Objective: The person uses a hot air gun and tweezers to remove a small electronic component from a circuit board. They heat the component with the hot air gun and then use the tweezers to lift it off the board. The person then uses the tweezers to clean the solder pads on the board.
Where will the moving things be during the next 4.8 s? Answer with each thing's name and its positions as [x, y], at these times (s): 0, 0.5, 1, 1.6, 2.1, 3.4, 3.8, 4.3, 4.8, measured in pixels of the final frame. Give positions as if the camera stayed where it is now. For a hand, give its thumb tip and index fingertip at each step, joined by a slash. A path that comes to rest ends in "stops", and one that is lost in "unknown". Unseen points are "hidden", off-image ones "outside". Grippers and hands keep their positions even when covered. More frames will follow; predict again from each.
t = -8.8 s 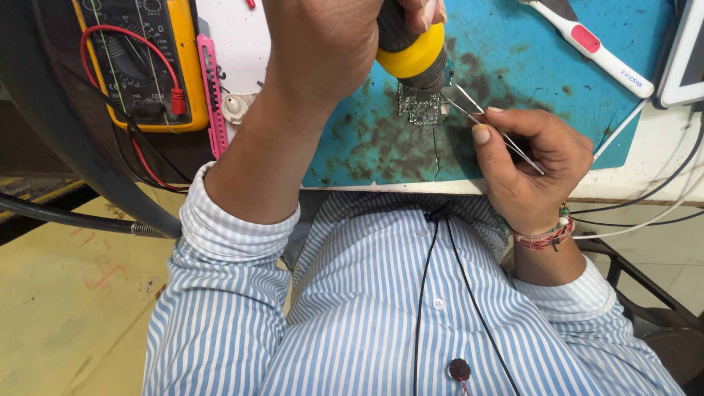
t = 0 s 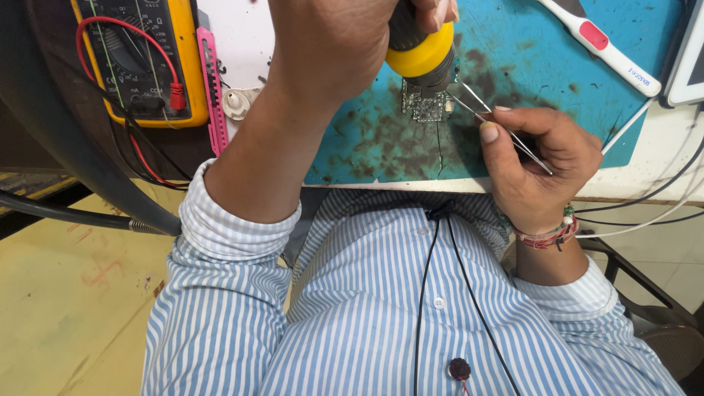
black and yellow hot air gun: hidden hidden [414, 49] outside outside stops
metal tweezers: [504, 129] [504, 129] [510, 125] [514, 124] [528, 110] [529, 92] [549, 94] [603, 48] [536, 79]
small green circuit board: [427, 99] [427, 99] [427, 99] [427, 99] [427, 99] [435, 68] outside outside outside
right hand: [491, 120]/[502, 115] [496, 125]/[506, 115] [503, 123]/[512, 113] [504, 118]/[513, 108] [514, 104]/[523, 90] [512, 99]/[528, 69] [540, 103]/[551, 64] [593, 49]/[615, 5] [530, 89]/[541, 52]

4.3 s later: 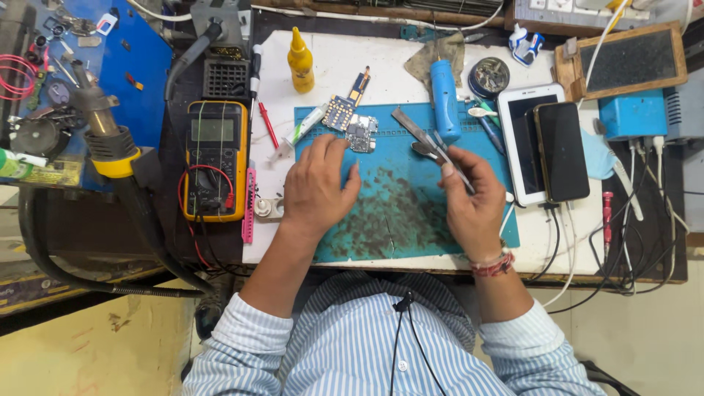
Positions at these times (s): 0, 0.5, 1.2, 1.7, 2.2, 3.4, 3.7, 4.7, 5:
metal tweezers: [453, 167] [431, 187] [430, 193] [429, 193] [426, 188] [427, 193] [434, 198] stops
small green circuit board: [361, 133] [356, 120] [362, 141] [363, 134] [361, 135] [372, 144] [375, 150] [374, 160] [373, 168]
left hand: [354, 168]/[345, 143] [359, 166]/[350, 118] [355, 154]/[353, 130] [357, 148]/[349, 125] [355, 148]/[350, 123] [365, 179]/[353, 133] [366, 185]/[354, 142] [376, 186]/[360, 145] [373, 196]/[364, 151]
right hand: [446, 167]/[451, 149] [428, 191]/[430, 174] [427, 198]/[428, 180] [426, 196]/[427, 177] [424, 194]/[424, 177] [423, 198]/[423, 182] [428, 201]/[430, 183] [429, 204]/[432, 188] [427, 203]/[432, 189]

